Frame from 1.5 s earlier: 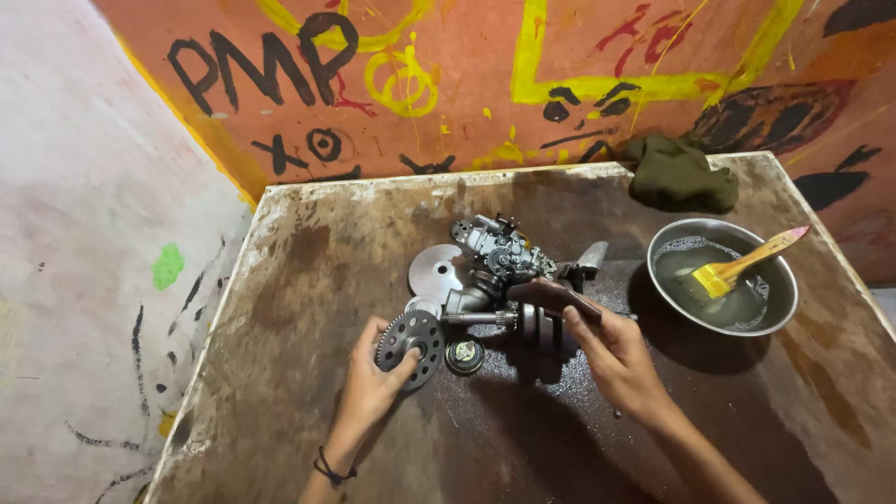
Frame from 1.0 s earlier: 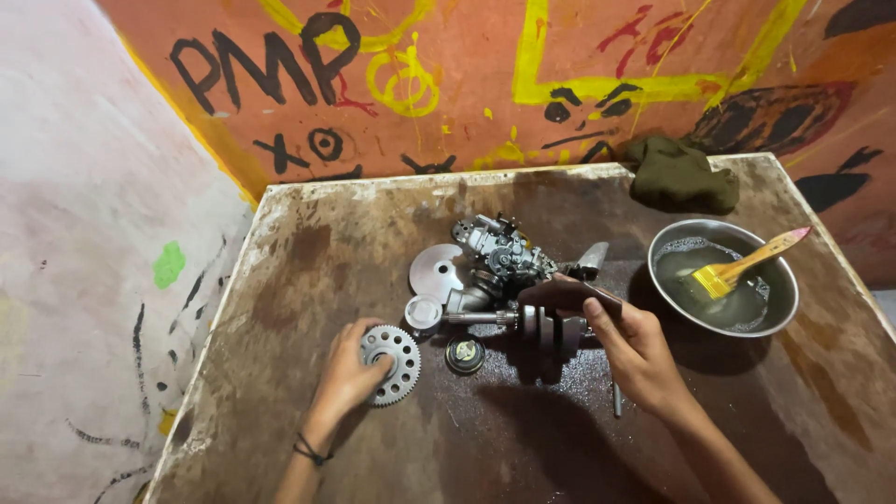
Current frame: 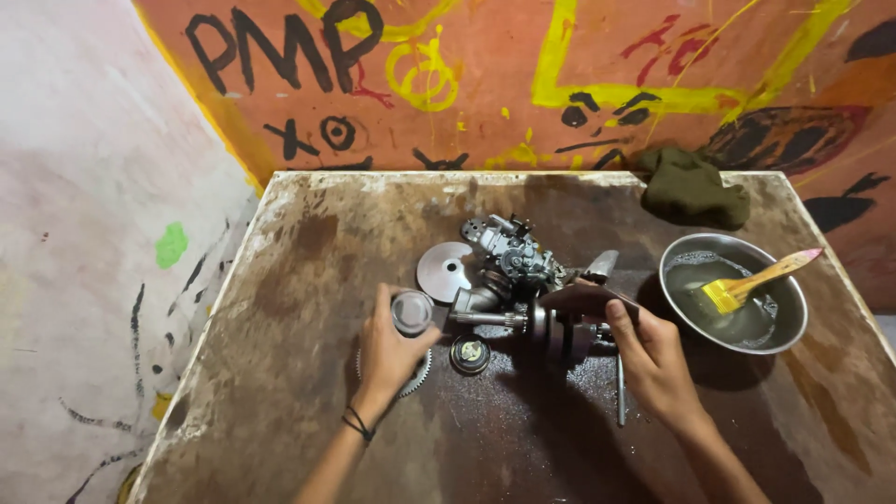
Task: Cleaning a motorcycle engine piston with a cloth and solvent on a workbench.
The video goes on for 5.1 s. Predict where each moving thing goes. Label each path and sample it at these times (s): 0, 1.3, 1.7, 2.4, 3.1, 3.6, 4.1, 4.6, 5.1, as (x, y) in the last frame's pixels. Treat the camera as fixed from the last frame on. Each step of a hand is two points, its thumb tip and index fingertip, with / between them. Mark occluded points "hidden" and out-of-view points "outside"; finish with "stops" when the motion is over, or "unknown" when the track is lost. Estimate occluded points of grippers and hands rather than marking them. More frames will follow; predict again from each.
silver engine piston: (412, 312) (562, 284) (581, 310) (572, 302) (587, 314) (576, 319) (572, 319) (546, 197) (537, 182)
dark abrasive cloth pad: (584, 301) (575, 278) (608, 288) (598, 299) (612, 257) (602, 271) (600, 274) (555, 188) (517, 161)
left hand: (435, 325)/(407, 299) (583, 293)/(577, 258) (616, 323)/(597, 267) (615, 294)/(603, 265) (630, 334)/(604, 267) (620, 343)/(613, 267) (616, 340)/(606, 271) (557, 211)/(548, 191) (516, 169)/(515, 163)
right hand: (612, 306)/(586, 288) (553, 431)/(572, 306) (586, 394)/(620, 274) (591, 350)/(615, 337) (604, 397)/(609, 275) (592, 427)/(593, 296) (604, 416)/(590, 303) (561, 205)/(558, 178) (532, 192)/(519, 157)

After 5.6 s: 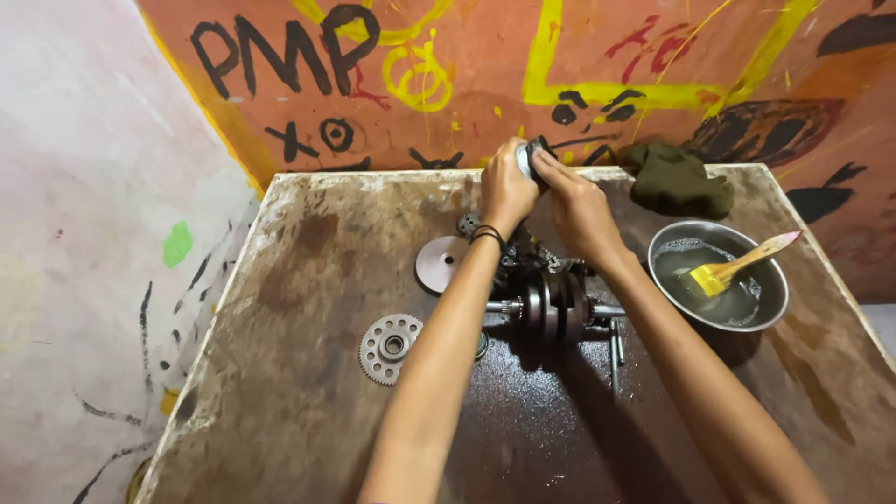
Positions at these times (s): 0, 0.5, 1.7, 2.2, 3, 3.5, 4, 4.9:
silver engine piston: (525, 161) hidden (528, 212) (536, 267) (521, 267) (530, 302) (527, 285) (531, 304)
dark abrasive cloth pad: (540, 154) (526, 163) (552, 169) (560, 245) (550, 263) (572, 268) (530, 313) (550, 341)
left hand: (535, 164)/(527, 148) (515, 163)/(513, 163) (567, 230)/(548, 171) (582, 306)/(538, 210) (480, 225)/(527, 235) (490, 248)/(548, 260) (479, 241)/(536, 263) (489, 251)/(559, 287)
right hand: (556, 186)/(536, 154) (533, 178)/(523, 158) (542, 257)/(547, 189) (571, 358)/(567, 265) (533, 383)/(546, 293) (515, 382)/(562, 276) (501, 417)/(521, 319) (551, 373)/(540, 351)

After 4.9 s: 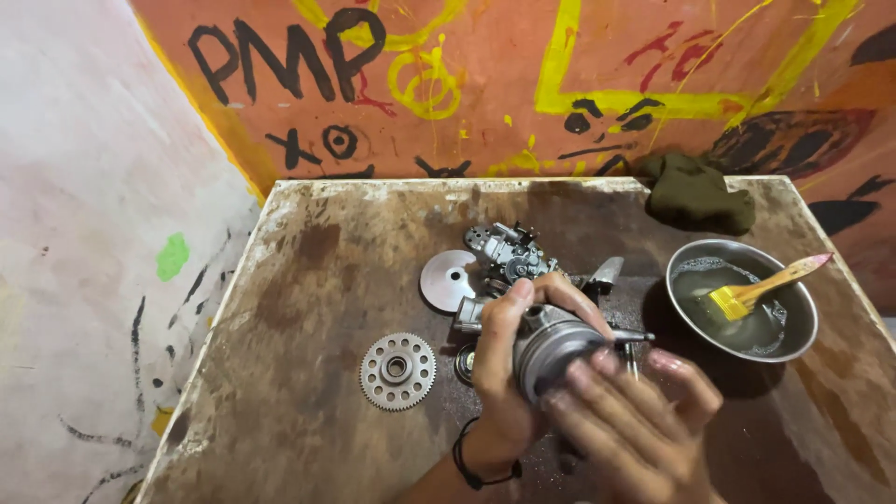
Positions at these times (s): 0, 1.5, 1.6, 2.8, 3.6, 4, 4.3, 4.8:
silver engine piston: (557, 350) (575, 366) (595, 358) (573, 366) (595, 382) (601, 387) stops
dark abrasive cloth pad: (574, 385) (604, 383) (610, 377) (610, 388) (619, 402) (632, 392) (625, 406) (636, 412)
left hand: (510, 288)/(588, 329) (524, 297)/(606, 343) (539, 298)/(617, 342) (524, 303)/(608, 355) (557, 322)/(632, 367) (573, 330)/(640, 373) (564, 327)/(634, 371) (556, 339)/(627, 365)
right hand: (577, 424)/(563, 395) (581, 498)/(594, 394) (571, 479)/(580, 401) (583, 444)/(578, 426) (591, 448)/(587, 431) (609, 430)/(610, 424) (596, 433)/(596, 428) (596, 450)/(605, 440)

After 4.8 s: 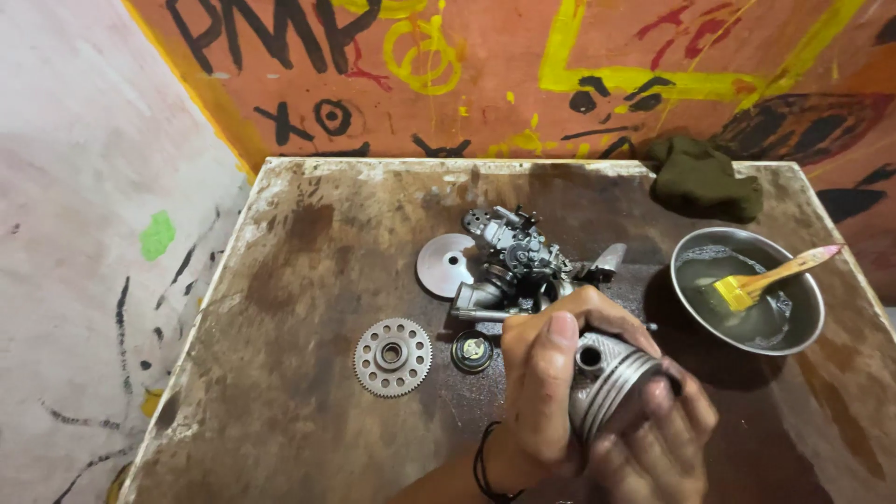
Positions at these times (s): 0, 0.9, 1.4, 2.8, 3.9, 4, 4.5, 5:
silver engine piston: (608, 381) (586, 353) (588, 344) (576, 352) (606, 369) (587, 382) (600, 384) (584, 373)
dark abrasive cloth pad: (637, 400) (601, 387) (602, 376) (619, 356) (612, 405) (620, 405) (627, 415) (603, 396)
left hand: (558, 328)/(631, 354) (537, 281)/(616, 323) (547, 273)/(609, 313) (528, 282)/(608, 319) (582, 300)/(633, 370) (574, 298)/(627, 360) (595, 304)/(643, 386) (556, 296)/(619, 348)
right hand: (595, 438)/(605, 429) (580, 422)/(582, 398) (556, 458)/(586, 390) (584, 428)/(611, 359) (602, 446)/(579, 434) (625, 438)/(615, 404) (627, 427)/(614, 422) (593, 408)/(596, 406)

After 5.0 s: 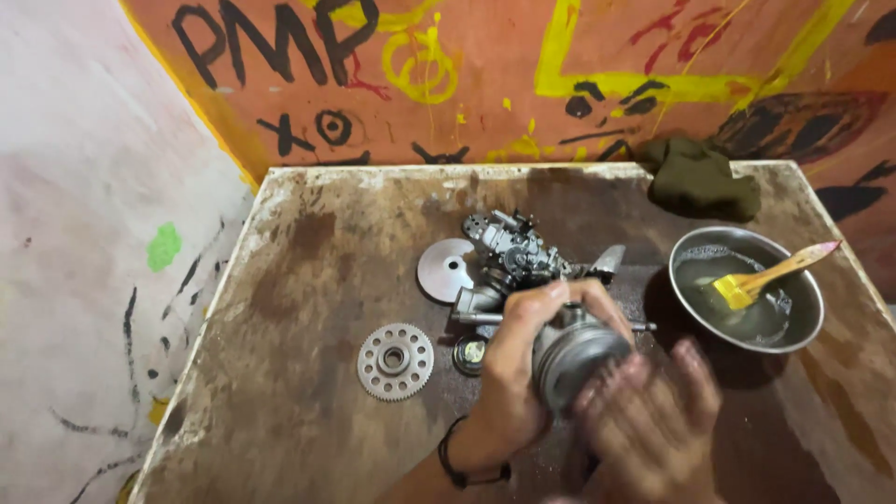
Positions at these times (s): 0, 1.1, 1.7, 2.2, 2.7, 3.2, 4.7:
silver engine piston: (577, 360) (587, 342) (587, 365) (619, 369) (601, 353) (587, 334) (603, 350)
dark abrasive cloth pad: (599, 385) (613, 371) (610, 385) (624, 398) (713, 326) (601, 360) (618, 370)
left hand: (549, 285)/(612, 335) (530, 283)/(596, 303) (549, 294)/(618, 353) (579, 293)/(649, 349) (548, 278)/(613, 317) (539, 271)/(597, 278) (564, 285)/(629, 317)
right hand: (589, 397)/(592, 395) (596, 451)/(605, 373) (600, 442)/(598, 408) (596, 440)/(593, 422) (815, 354)/(728, 273) (631, 470)/(611, 374) (617, 429)/(630, 368)

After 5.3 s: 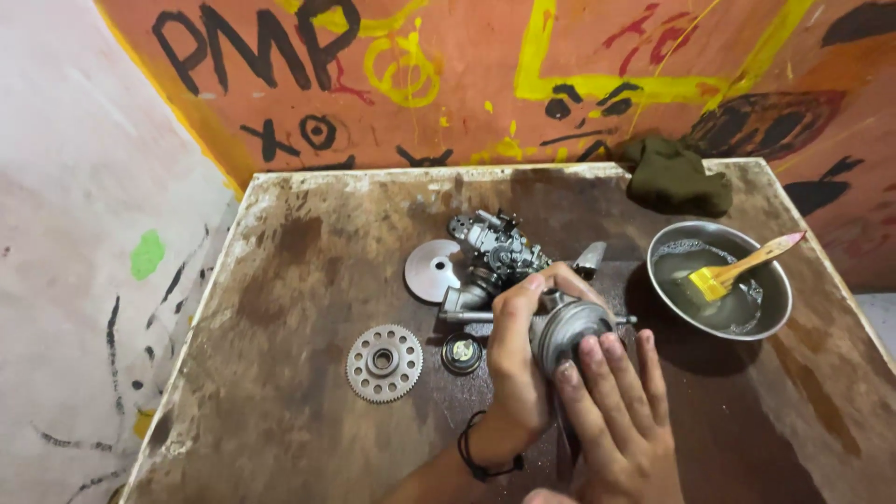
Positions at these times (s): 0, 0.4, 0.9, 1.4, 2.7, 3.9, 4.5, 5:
silver engine piston: (570, 336) (586, 360) (600, 366) (613, 373) (592, 359) (589, 351) (589, 353) (608, 371)
dark abrasive cloth pad: (577, 371) (617, 361) (590, 381) (629, 348) (604, 403) (600, 389) (607, 380) (649, 372)
left hand: (528, 284)/(576, 326) (571, 313)/(605, 309) (590, 295)/(637, 334) (589, 312)/(646, 303) (554, 285)/(617, 343) (576, 281)/(614, 347) (566, 282)/(612, 322) (565, 297)/(620, 301)
right hand: (543, 469)/(584, 349) (602, 443)/(618, 308) (586, 474)/(608, 340) (616, 445)/(647, 290) (569, 484)/(629, 366) (609, 428)/(596, 388) (611, 440)/(575, 422) (648, 418)/(627, 363)

